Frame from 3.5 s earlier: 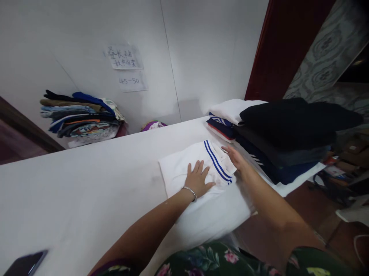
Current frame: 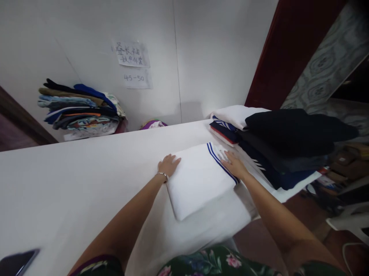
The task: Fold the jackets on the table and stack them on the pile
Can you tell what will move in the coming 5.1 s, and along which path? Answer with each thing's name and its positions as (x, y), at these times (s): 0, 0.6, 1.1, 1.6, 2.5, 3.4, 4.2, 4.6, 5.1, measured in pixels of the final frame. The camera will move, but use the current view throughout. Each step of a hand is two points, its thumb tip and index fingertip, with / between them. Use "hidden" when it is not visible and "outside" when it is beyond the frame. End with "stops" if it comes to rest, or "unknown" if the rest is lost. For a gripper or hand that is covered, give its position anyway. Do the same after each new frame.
white jacket with blue stripes: (201, 176) (196, 177) (198, 167) (197, 168) (197, 171) stops
left hand: (179, 159)/(174, 156) (177, 157)/(172, 155) (171, 165)/(167, 172) (165, 173)/(164, 165) (167, 173)/(164, 167) (185, 171)/(180, 162) (184, 171)/(179, 163) (184, 171)/(180, 163) (172, 184)/(171, 186)
right hand: (221, 161)/(223, 153) (224, 163)/(227, 152) (228, 149)/(229, 144) (225, 198)/(231, 181) (229, 184)/(236, 174) (216, 151)/(219, 143) (196, 155)/(198, 147) (205, 147)/(206, 141) (210, 147)/(215, 139)

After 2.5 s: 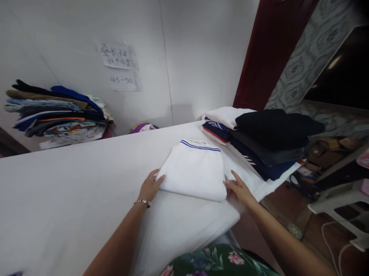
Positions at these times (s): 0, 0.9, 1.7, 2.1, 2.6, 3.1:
left hand: (164, 175)/(160, 170) (182, 172)/(177, 164) (181, 172)/(176, 165) (181, 172)/(176, 165) (171, 185)/(170, 188) (175, 177)/(173, 175)
right hand: (225, 181)/(231, 170) (211, 150)/(213, 143) (192, 155)/(193, 148) (200, 148)/(200, 142) (205, 147)/(208, 140) (207, 148)/(207, 145)

